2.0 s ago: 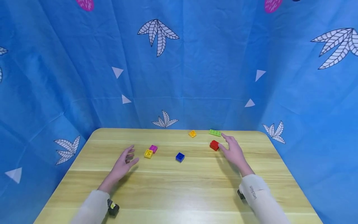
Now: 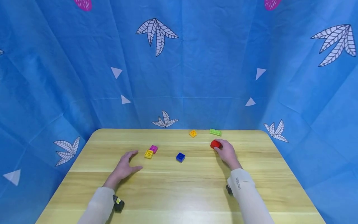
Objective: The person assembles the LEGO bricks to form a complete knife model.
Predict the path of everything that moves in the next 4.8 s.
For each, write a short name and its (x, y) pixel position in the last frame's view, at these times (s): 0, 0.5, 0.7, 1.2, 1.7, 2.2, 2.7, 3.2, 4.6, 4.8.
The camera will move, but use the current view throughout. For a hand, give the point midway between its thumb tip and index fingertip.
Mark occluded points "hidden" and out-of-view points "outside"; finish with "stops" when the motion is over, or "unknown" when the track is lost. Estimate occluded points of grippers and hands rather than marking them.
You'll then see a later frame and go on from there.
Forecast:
red LEGO brick: (216, 144) (214, 144) (212, 144) (203, 149) (197, 160) (193, 164) (191, 169) (189, 176) (188, 180) (188, 180)
right hand: (216, 143) (215, 143) (212, 142) (204, 148) (199, 159) (193, 164) (190, 169) (188, 177) (187, 182) (187, 182)

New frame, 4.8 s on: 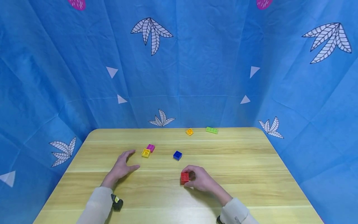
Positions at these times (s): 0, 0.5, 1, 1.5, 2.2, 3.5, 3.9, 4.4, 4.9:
lime green LEGO plate: (212, 130) (212, 130) (212, 130) (212, 130) (212, 130) (211, 132) (210, 132) (204, 132) (198, 139)
right hand: (184, 180) (191, 173) (209, 145) (220, 131) (215, 131) (216, 135) (215, 134) (209, 135) (205, 141)

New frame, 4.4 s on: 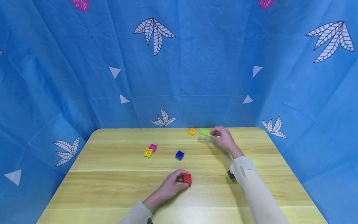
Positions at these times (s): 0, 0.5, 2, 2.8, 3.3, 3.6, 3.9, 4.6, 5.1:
lime green LEGO plate: (206, 132) (201, 139) (196, 163) (189, 172) (187, 174) stops
left hand: (191, 179) (191, 179) (191, 178) (187, 169) (186, 172) (187, 173) stops
right hand: (211, 135) (207, 141) (204, 166) (198, 174) (195, 175) (193, 175) stops

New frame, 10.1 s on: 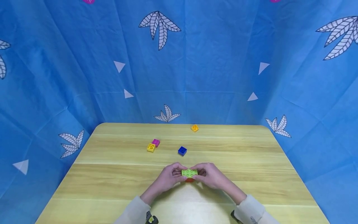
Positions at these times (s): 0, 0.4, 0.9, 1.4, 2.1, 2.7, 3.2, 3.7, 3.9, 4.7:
yellow square LEGO brick: (151, 147) (151, 147) (151, 147) (151, 147) (151, 147) (151, 147) (150, 147) (150, 146) (152, 147) (161, 152)
left hand: (189, 173) (189, 173) (184, 168) (171, 151) (156, 143) (154, 144) (154, 144) (153, 144) (155, 145) (164, 150)

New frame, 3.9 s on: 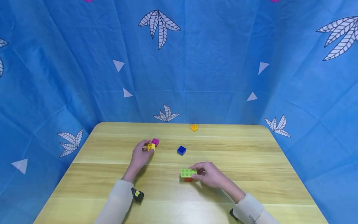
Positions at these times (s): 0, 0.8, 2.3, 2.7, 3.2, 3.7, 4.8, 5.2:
yellow square LEGO brick: (151, 147) (160, 151) (180, 165) (184, 167) (188, 169) stops
left hand: (154, 144) (164, 150) (182, 164) (186, 167) (190, 169) stops

